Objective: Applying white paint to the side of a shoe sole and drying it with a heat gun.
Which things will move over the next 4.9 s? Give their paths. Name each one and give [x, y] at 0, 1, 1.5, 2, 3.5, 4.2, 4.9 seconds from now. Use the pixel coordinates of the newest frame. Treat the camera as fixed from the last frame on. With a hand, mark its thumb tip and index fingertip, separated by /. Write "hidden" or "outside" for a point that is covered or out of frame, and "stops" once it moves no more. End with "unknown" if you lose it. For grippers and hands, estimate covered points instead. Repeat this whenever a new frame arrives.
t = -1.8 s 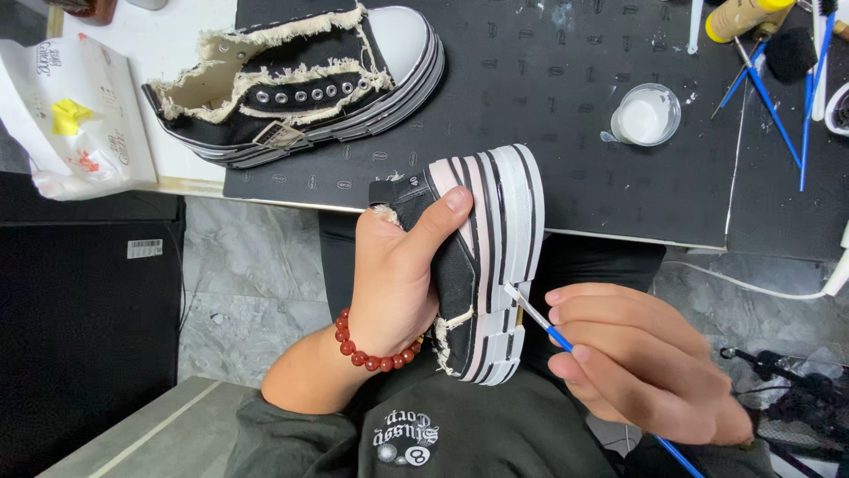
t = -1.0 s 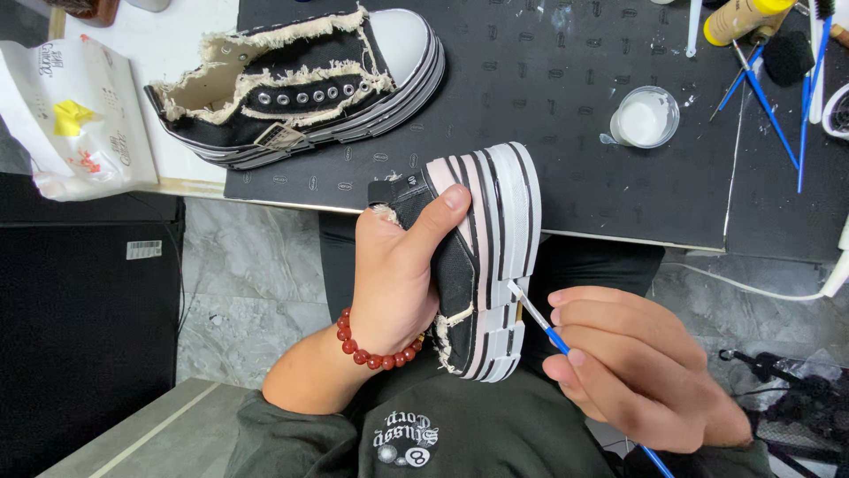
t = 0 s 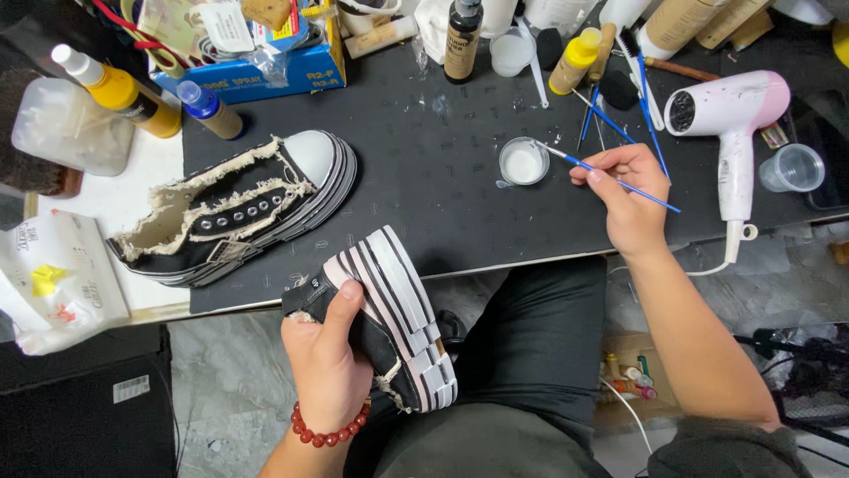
black frayed platform sneaker: [385, 321] [393, 324] [394, 325] [392, 326] [382, 403] [374, 408] [383, 423]
blue-handled flat paintbrush: [606, 177] [547, 172] [534, 185] [523, 186] stops
white and pink hair dryer: [732, 119] [732, 119] [732, 119] [732, 119] [603, 289] [553, 327] [580, 283]
left hand: [348, 287]/[347, 262] [363, 293]/[364, 272] [360, 296]/[361, 279] [365, 294]/[365, 270] [428, 421]/[385, 400] [439, 426]/[427, 418] [440, 451]/[428, 441]
right hand: [594, 170]/[601, 163] [542, 201]/[548, 185] [529, 220]/[530, 198] [548, 214]/[535, 201] [590, 346]/[633, 329] [564, 358]/[593, 339] [566, 342]/[585, 320]

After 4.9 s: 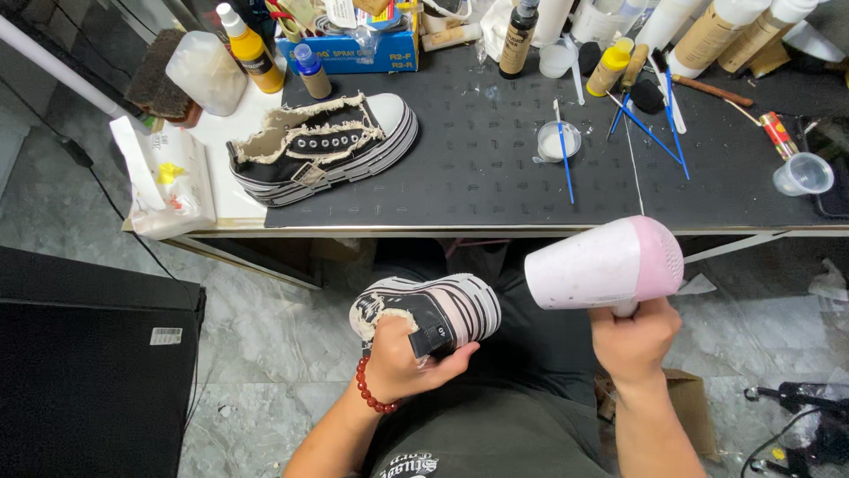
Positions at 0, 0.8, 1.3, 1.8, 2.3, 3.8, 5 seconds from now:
black frayed platform sneaker: [427, 312] [424, 310] [423, 313] [437, 307] [415, 297] [416, 186] [424, 188]
white and pink hair dryer: [606, 267] [605, 286] [572, 297] [585, 280] [568, 286] [575, 228] [557, 265]
left hand: [473, 345]/[465, 328] [467, 344]/[459, 323] [454, 350]/[445, 334] [440, 315]/[436, 311] [449, 278]/[416, 289] [523, 191]/[491, 180] [490, 283]/[481, 258]
right hand: [591, 287]/[610, 266] [596, 283]/[611, 261] [579, 285]/[603, 258] [580, 291]/[616, 254] [574, 304]/[589, 273] [553, 256]/[568, 240] [534, 281]/[554, 261]

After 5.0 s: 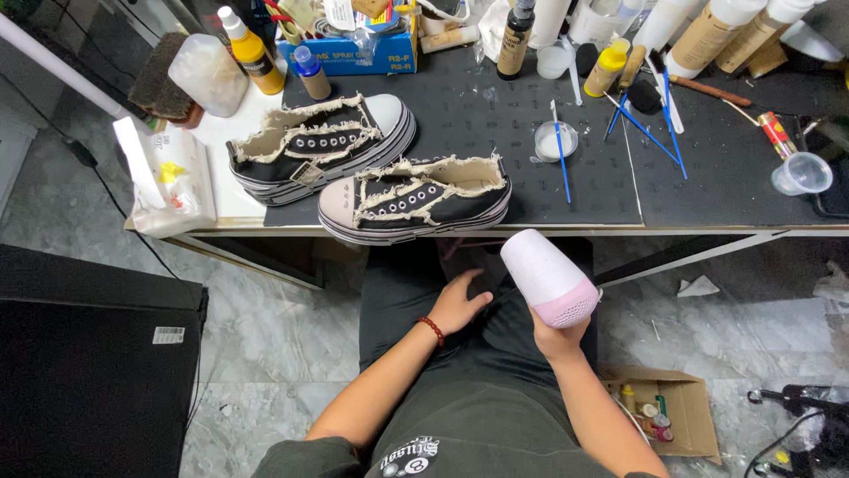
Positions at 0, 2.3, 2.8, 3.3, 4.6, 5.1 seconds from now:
white and pink hair dryer: [549, 279] [494, 290] [477, 309] [472, 307] [579, 264] [566, 256]
left hand: [487, 297]/[478, 272] [522, 331]/[532, 319] [503, 343]/[513, 328] [501, 348]/[509, 329] [448, 299]/[442, 303] [437, 296]/[437, 296]

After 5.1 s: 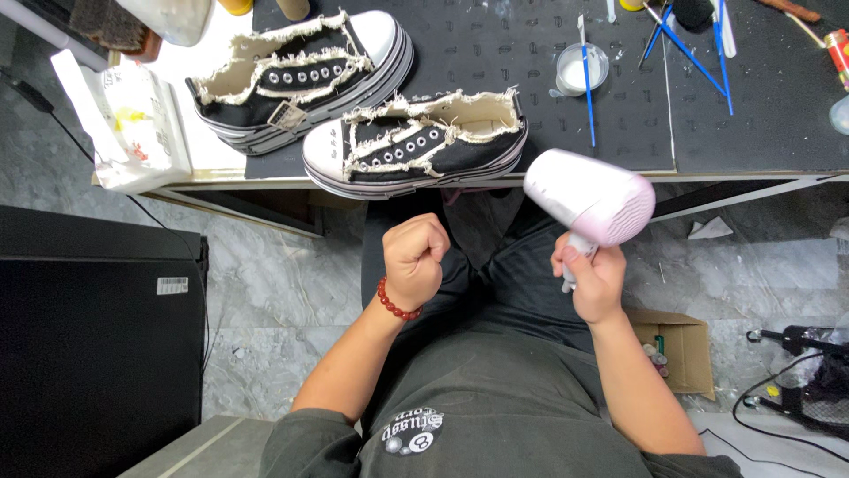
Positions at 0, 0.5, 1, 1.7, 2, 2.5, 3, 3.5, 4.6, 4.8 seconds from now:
black frayed platform sneaker: [415, 146] [415, 146] [415, 146] [415, 146] [415, 146] [415, 146] [406, 144] [417, 138] [400, 270] [412, 260]
white and pink hair dryer: [589, 200] [591, 201] [595, 198] [604, 198] [588, 200] [571, 206] [564, 219] [611, 241] [612, 283] [606, 278]
left hand: [441, 245]/[441, 246] [425, 237]/[440, 214] [298, 201]/[262, 160] [329, 169]/[281, 125] [285, 171]/[240, 145] [277, 169]/[222, 129] [503, 145]/[486, 128] [469, 115]/[420, 140] [387, 258]/[391, 256] [401, 253]/[404, 250]
right hand: [567, 249]/[562, 248] [572, 247]/[566, 241] [571, 245]/[570, 236] [574, 242]/[573, 220] [566, 244]/[559, 237] [550, 251]/[553, 236] [555, 261]/[565, 232] [577, 276]/[583, 237] [614, 316]/[613, 277] [598, 306]/[605, 274]

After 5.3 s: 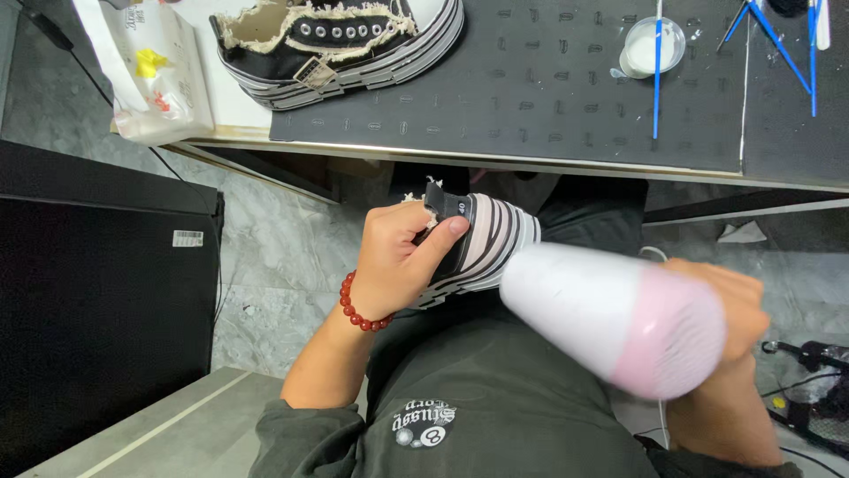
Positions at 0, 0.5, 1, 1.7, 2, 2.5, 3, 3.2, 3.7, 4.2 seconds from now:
black frayed platform sneaker: [471, 246] [476, 230] [466, 233] [475, 239] [477, 238] [477, 239] [482, 230] [476, 223] [476, 251] [472, 257]
white and pink hair dryer: [616, 319] [616, 318] [592, 291] [609, 309] [602, 320] [627, 298] [657, 301] [667, 295] [664, 285] [634, 287]
left hand: [462, 223]/[456, 227] [468, 184]/[458, 211] [442, 172]/[464, 170] [445, 181]/[470, 170] [440, 177]/[469, 167] [438, 173]/[469, 165] [461, 205]/[477, 190] [474, 228]/[480, 210] [483, 262]/[480, 254] [478, 263]/[469, 266]
right hand: [614, 306]/[629, 285] [626, 297]/[639, 279] [616, 275]/[635, 253] [621, 290]/[633, 281] [621, 296]/[632, 281] [591, 294]/[605, 277] [617, 296]/[632, 282] [620, 295]/[636, 283] [640, 297]/[660, 290] [641, 294]/[657, 284]

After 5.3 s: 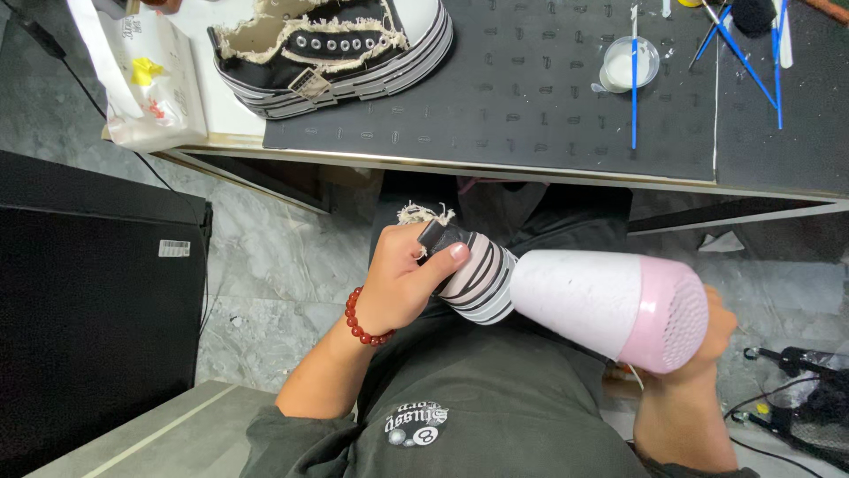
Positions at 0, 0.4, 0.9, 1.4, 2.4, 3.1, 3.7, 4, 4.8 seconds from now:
white and pink hair dryer: [610, 308] [614, 291] [576, 332] [609, 305] [623, 316] [639, 313] [622, 321] [633, 316] [619, 314]
left hand: [462, 250]/[449, 265] [464, 245]/[446, 260] [461, 238]/[449, 250] [466, 246]/[458, 247] [495, 277]/[481, 253] [496, 275]/[482, 252] [493, 269]/[482, 248] [490, 268]/[478, 250] [486, 265]/[467, 263]
right hand: [620, 296]/[641, 274] [620, 298]/[639, 279] [606, 318]/[620, 300] [617, 311]/[639, 283] [633, 309]/[660, 278] [638, 311]/[663, 281] [629, 315]/[652, 286] [625, 320]/[646, 293] [641, 321]/[661, 280]

